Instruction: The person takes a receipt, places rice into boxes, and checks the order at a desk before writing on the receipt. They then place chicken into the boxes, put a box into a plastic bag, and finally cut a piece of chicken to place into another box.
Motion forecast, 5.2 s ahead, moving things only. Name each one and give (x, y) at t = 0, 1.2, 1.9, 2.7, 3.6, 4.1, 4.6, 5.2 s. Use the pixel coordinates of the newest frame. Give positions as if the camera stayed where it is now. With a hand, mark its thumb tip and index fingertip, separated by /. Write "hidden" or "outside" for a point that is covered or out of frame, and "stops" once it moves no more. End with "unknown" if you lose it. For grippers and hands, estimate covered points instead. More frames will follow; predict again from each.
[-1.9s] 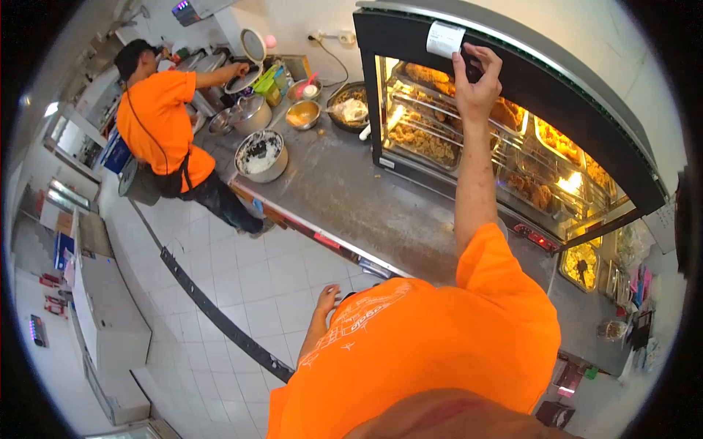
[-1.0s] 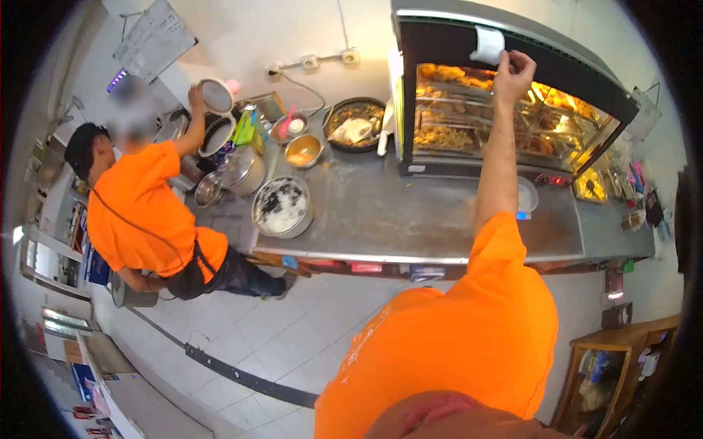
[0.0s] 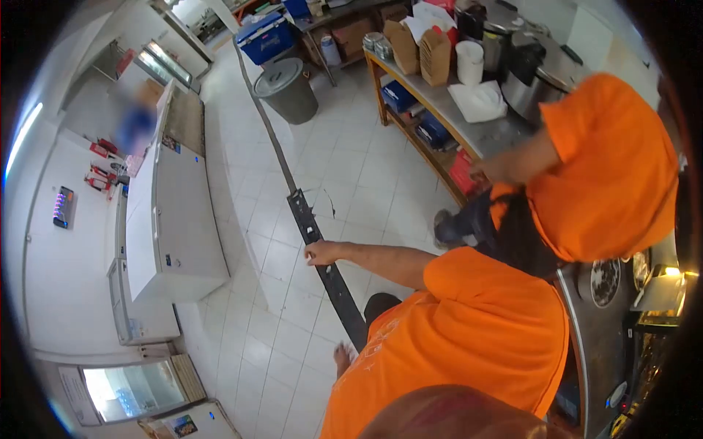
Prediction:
red and white takeaway box: hidden hidden outside outside outside (484, 115) (485, 108) (485, 108)
red and white takeaway box: hidden hidden hidden hidden hidden (513, 151) (511, 118) (508, 114)
steel rice cooker lid: (544, 60) (544, 60) (544, 60) (544, 60) (544, 60) (544, 60) (548, 55) (574, 34)
left hand: (339, 337)/(344, 338) (348, 53)/(350, 55) (429, 2)/outside outside outside (458, 9)/(476, 2) (539, 48)/(544, 36) (572, 3)/outside
right hand: (308, 266)/(306, 259) outside outside outside outside (498, 140)/(499, 146) (515, 116)/(520, 122) (531, 63)/(537, 56)

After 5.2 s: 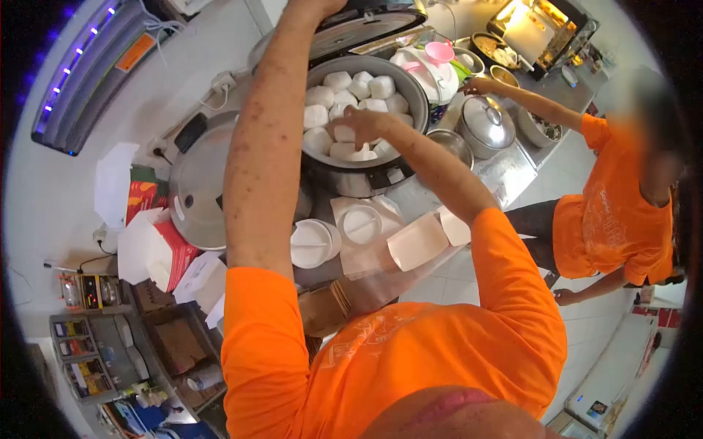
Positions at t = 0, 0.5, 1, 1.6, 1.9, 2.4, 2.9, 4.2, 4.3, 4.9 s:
red and white takeaway box: (416, 243) (416, 243) (416, 243) (416, 243) (416, 243) (433, 240) (411, 237) (605, 220) (605, 213) (612, 166)
red and white takeaway box: (457, 225) (457, 225) (457, 225) (457, 225) (457, 225) (475, 215) (457, 209) (607, 214) (607, 205) (608, 157)
steel rice cooker lid: (346, 27) (347, 32) (348, 37) (362, 27) (356, 86) (375, 108) (375, 108) hidden hidden hidden
wrapped rice portion: (346, 132) (379, 194) (405, 247) (410, 245) (410, 245) (398, 240) (390, 236) hidden hidden hidden
wrapped rice portion: hidden hidden hidden (367, 87) (449, 192) (470, 218) (451, 213) (593, 220) (594, 213) (600, 168)

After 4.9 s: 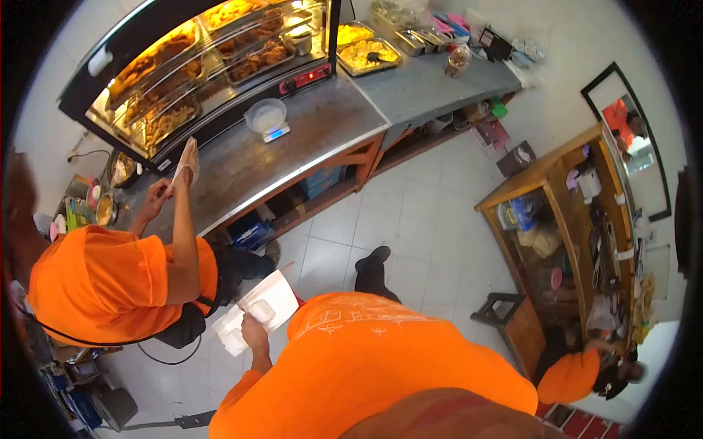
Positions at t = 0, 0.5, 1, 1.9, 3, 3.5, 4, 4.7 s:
red and white takeaway box: (238, 328) (309, 169) (328, 89) hidden (323, 103) stops
red and white takeaway box: (272, 300) (351, 144) (358, 98) (401, 90) stops
wrapped rice portion: (261, 311) (340, 153) (350, 109) hidden hidden hidden hidden hidden
long printed receipt: hidden hidden (621, 204) (621, 204) (620, 204) (633, 208) (629, 180) (622, 157)
left hand: (250, 315)/(251, 318) (331, 156)/(329, 159) (367, 99)/(360, 97) (578, 171)/(578, 166) (617, 209)/(614, 207) (622, 215)/(621, 214) (613, 192)/(613, 191) (614, 145)/(614, 139)
right hand: (418, 328)/(419, 331) (469, 149)/(468, 150) (498, 226)/(497, 229) (565, 269)/(564, 269) (615, 214)/(613, 211) (634, 204)/(635, 198) (634, 175)/(633, 169) (627, 171)/(631, 169)

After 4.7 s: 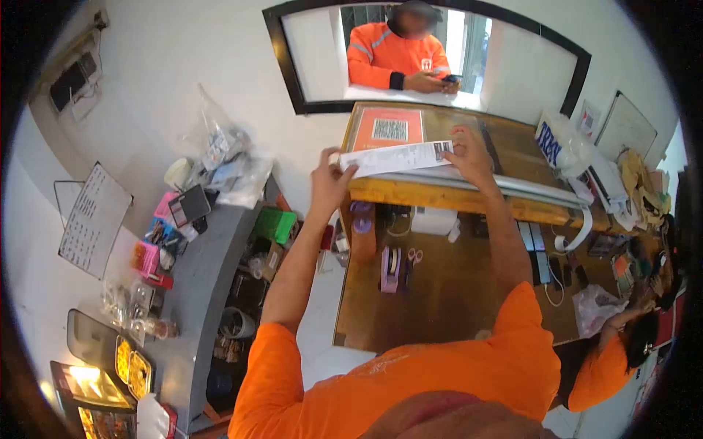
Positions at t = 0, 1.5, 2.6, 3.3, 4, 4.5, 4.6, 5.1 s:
red and white takeaway box: (155, 437) (155, 437) (155, 437) outside outside (164, 393) (163, 390) (165, 388)
red and white takeaway box: (156, 418) (156, 418) (163, 413) (167, 415) outside stops
wrapped rice portion: hidden outside hidden outside outside (157, 399) hidden hidden
wrapped rice portion: hidden (163, 421) (163, 421) (169, 421) outside stops
long printed receipt: (398, 158) (316, 186) hidden hidden hidden hidden hidden hidden
left hand: (356, 169)/(344, 157) outside outside outside outside (167, 401)/(173, 402) (167, 400)/(171, 399) (168, 393)/(161, 395)
right hand: (443, 155)/(449, 135) (303, 193)/(315, 181) (167, 401)/(168, 397) (168, 402)/(171, 400) (151, 438)/(158, 438) (159, 381)/(154, 383) (163, 380)/(157, 382) (169, 379)/(170, 370)

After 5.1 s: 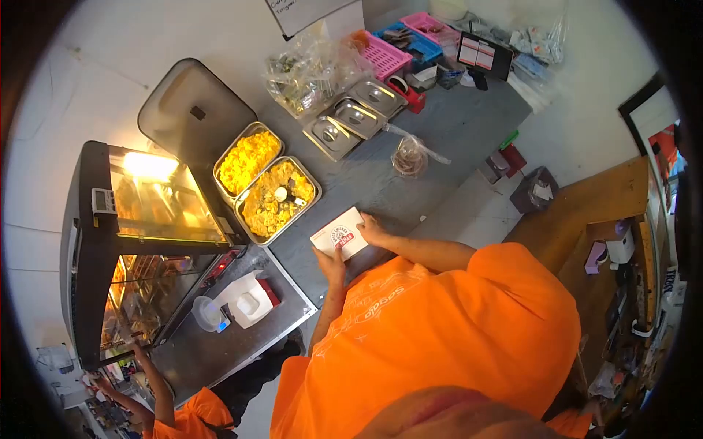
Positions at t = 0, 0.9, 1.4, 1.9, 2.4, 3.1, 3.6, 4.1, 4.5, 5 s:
orange sauce packet: hidden hidden hidden (428, 20) (453, 23) (371, 255) (298, 282) (274, 281) (316, 275) hidden
orange sauce packet: hidden hidden hidden hidden hidden (383, 203) (343, 233) stops
left hand: (337, 245)/(317, 242) (283, 228)/(275, 223) (355, 143)/(346, 145) (378, 110)/(371, 118) (438, 56)/(427, 50) (363, 260)/(366, 254) (293, 284)/(296, 281) (271, 288)/(272, 284) (313, 281)/(315, 277) (255, 315)/(254, 318)
right hand: (355, 226)/(358, 212) (384, 131)/(377, 126) (449, 14)/(446, 12) (430, 17)/(432, 16) (456, 21)/(458, 23) (399, 192)/(396, 196) (347, 234)/(345, 226) (342, 215)/(336, 208) (340, 212)/(332, 206) (345, 214)/(336, 209)

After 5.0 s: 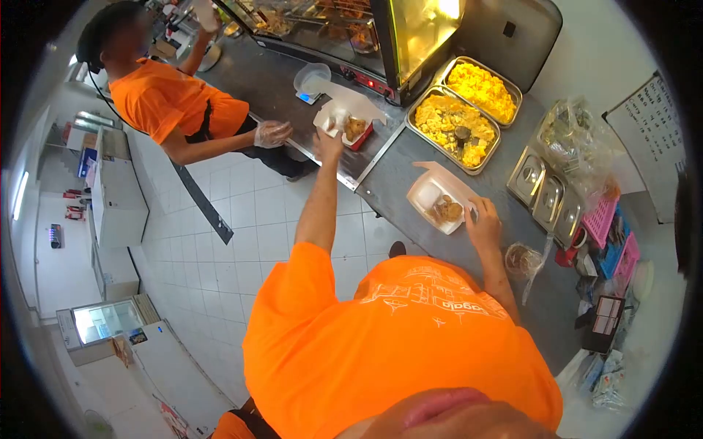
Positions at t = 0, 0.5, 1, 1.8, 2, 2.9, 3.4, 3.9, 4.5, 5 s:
red and white takeaway box: (442, 199) (437, 203) (446, 223) (444, 221) (445, 218) (452, 222) (446, 220) (515, 209) (523, 201) (461, 207)
left hand: (334, 130)/(329, 130) (409, 174)/(403, 166) (433, 222)/(424, 206) (423, 210)/(427, 200) (421, 211)/(429, 195) (439, 243)/(456, 226) (450, 243)/(451, 215) (523, 245)/(530, 211) (513, 236)/(536, 211) (458, 241)/(459, 202)
right hand: (469, 209)/(472, 199) (451, 247)/(449, 224) (468, 228)/(472, 227) (470, 231)/(471, 228) (470, 232)/(477, 228) (478, 281)/(481, 275) (574, 254)/(570, 255) (565, 272)/(563, 274) (531, 243)/(530, 253) (472, 221)/(480, 213)

